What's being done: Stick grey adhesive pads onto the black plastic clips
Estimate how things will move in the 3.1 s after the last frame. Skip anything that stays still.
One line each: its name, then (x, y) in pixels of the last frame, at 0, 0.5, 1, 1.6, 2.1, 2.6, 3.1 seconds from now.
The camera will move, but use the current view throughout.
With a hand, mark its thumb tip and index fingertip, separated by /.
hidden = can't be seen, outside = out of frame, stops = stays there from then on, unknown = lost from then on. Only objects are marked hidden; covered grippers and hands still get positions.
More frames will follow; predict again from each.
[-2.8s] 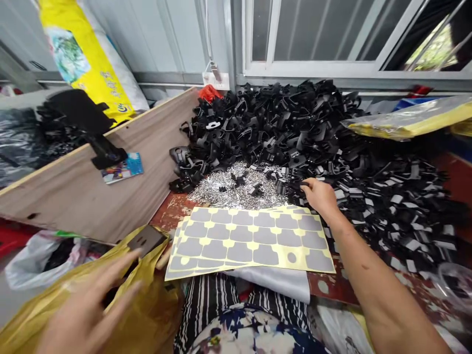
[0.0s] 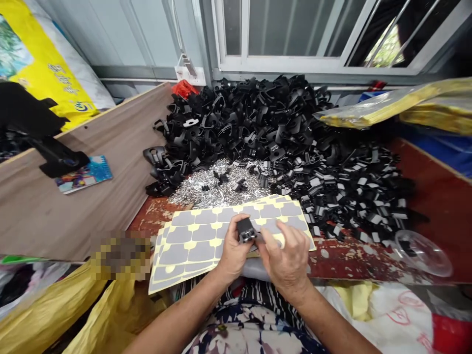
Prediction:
black plastic clip: hidden hidden hidden (236, 211) (236, 207) (245, 228) (248, 229)
grey adhesive pad: (252, 228) (252, 228) (252, 228) (251, 229) (261, 242) (248, 235) (250, 238)
right hand: (265, 239)/(264, 227) (272, 212)/(267, 211) (299, 171)/(293, 161) (267, 234)/(258, 231) (273, 238)/(274, 232) (262, 227)/(263, 220) (263, 229)/(263, 224)

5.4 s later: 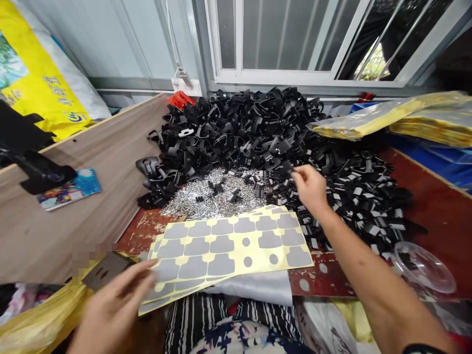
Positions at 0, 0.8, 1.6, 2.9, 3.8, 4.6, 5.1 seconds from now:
black plastic clip: (288, 171) (225, 226) (225, 240) (231, 245) (215, 244) (212, 255) hidden
grey adhesive pad: (244, 225) (244, 225) (262, 245) (230, 256) (223, 251) (224, 263) hidden
left hand: (165, 276)/(158, 265) (230, 223)/(222, 221) (224, 236)/(222, 218) (229, 253)/(232, 227) (229, 243)/(213, 232) (233, 257)/(219, 239) unknown
right hand: (293, 174)/(291, 174) (256, 232)/(248, 230) (275, 238)/(278, 228) (246, 245)/(242, 242) (237, 251)/(223, 252) (236, 251)/(233, 259) (245, 289)/(240, 285)

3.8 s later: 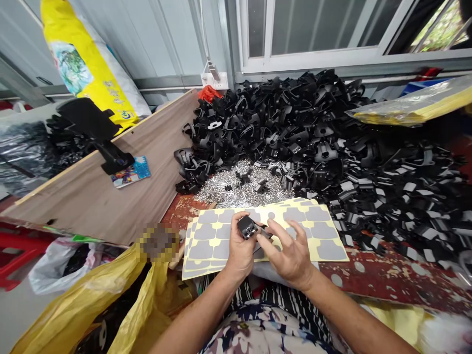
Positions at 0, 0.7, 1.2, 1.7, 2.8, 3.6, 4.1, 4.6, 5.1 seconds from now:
yellow sheet of grey pads: (264, 234) (264, 234) (264, 234) (264, 234) (242, 228) stops
black plastic clip: (249, 228) (247, 237) hidden hidden hidden hidden hidden hidden hidden
black plastic clip: hidden hidden hidden hidden (326, 186) (277, 211) (276, 218) (277, 225) (279, 224)
grey adhesive pad: (258, 234) (259, 245) hidden hidden hidden hidden hidden hidden hidden
grey adhesive pad: (277, 229) (277, 229) (277, 229) (277, 229) (277, 229) (277, 229) (292, 231) (279, 234) (282, 236)
left hand: (263, 229)/(246, 217) (267, 242)/(252, 224) unknown
right hand: (271, 237)/(258, 235) (271, 236)/(267, 243) (277, 274)/(271, 269) (284, 255)/(281, 251) (318, 189)/(321, 190) (292, 241)/(283, 241) (304, 229)/(304, 220) (292, 229)/(290, 223) (292, 231)/(289, 220)

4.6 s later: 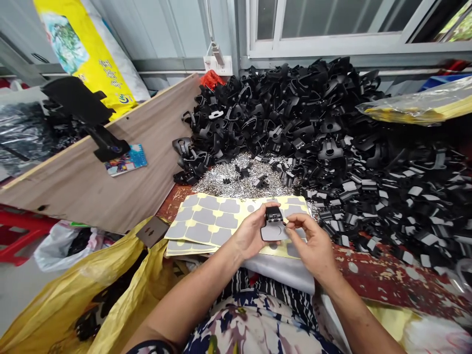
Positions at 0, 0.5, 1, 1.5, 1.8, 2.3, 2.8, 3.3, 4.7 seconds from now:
black plastic clip: (273, 222) (275, 221) (262, 212) (254, 215) (258, 218) (256, 223) (269, 222) (274, 230) hidden
grey adhesive pad: (274, 232) (277, 235) (272, 220) (265, 224) (270, 227) (265, 230) (267, 234) (275, 241) hidden
left hand: (267, 204)/(279, 206) (285, 228)/(277, 208) (274, 213)/(259, 200) (271, 222)/(257, 199) (274, 225)/(261, 204) (271, 218)/(257, 212) (266, 229)/(262, 208) (274, 240)/(276, 223) (209, 263)/(213, 245)
right hand: (288, 227)/(286, 221) (288, 229)/(285, 218) (279, 222)/(284, 208) (289, 217)/(282, 211) (285, 220)/(278, 218) (277, 223)/(278, 220) (279, 223)/(274, 219) (284, 224)/(281, 222) (312, 178)/(300, 174)

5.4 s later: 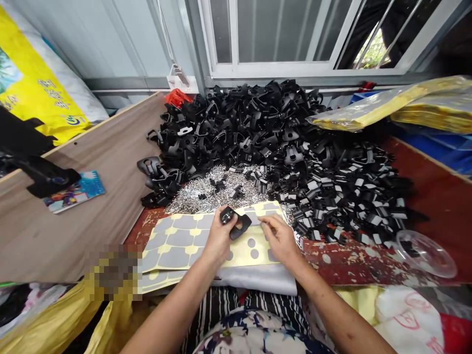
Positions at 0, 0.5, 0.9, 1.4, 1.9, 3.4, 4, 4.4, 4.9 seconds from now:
black plastic clip: (235, 222) (229, 219) (239, 223) (244, 231) (245, 233) (247, 226) (231, 236) (208, 227) hidden
grey adhesive pad: (252, 218) (250, 226) (258, 236) (248, 241) (247, 242) (247, 236) (240, 238) (218, 228) hidden
left hand: (241, 215)/(232, 209) (235, 219)/(232, 206) (240, 221)/(237, 208) (235, 216)/(246, 215) (237, 221)/(246, 217) (246, 253)/(241, 234) (244, 237)/(229, 225) (223, 225)/(207, 222) unknown
right hand: (259, 229)/(253, 226) (262, 231)/(257, 237) (266, 232)/(270, 222) (258, 233)/(261, 225) (259, 235)/(259, 227) (262, 231)/(258, 228) (257, 233)/(257, 239) (246, 259)/(244, 264) (254, 239)/(249, 232)

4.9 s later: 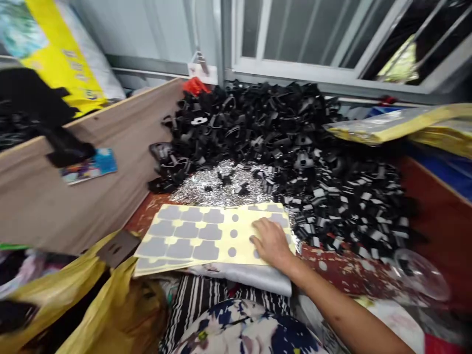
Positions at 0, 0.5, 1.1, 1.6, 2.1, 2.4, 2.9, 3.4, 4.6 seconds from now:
black plastic clip: hidden (316, 169) (297, 226) (274, 224) (279, 223) (279, 223) (283, 224) (284, 236) (275, 229)
grey adhesive pad: hidden (266, 253) (266, 253) (266, 253) (266, 253) (266, 253) (298, 247) (284, 244) (285, 238)
right hand: (256, 235)/(252, 228) (320, 170)/(318, 164) (305, 247)/(305, 245) (278, 255)/(274, 253) (282, 261)/(275, 262) (281, 265)/(272, 265) (310, 247)/(312, 238) (295, 241)/(296, 234) (287, 242)/(294, 235)

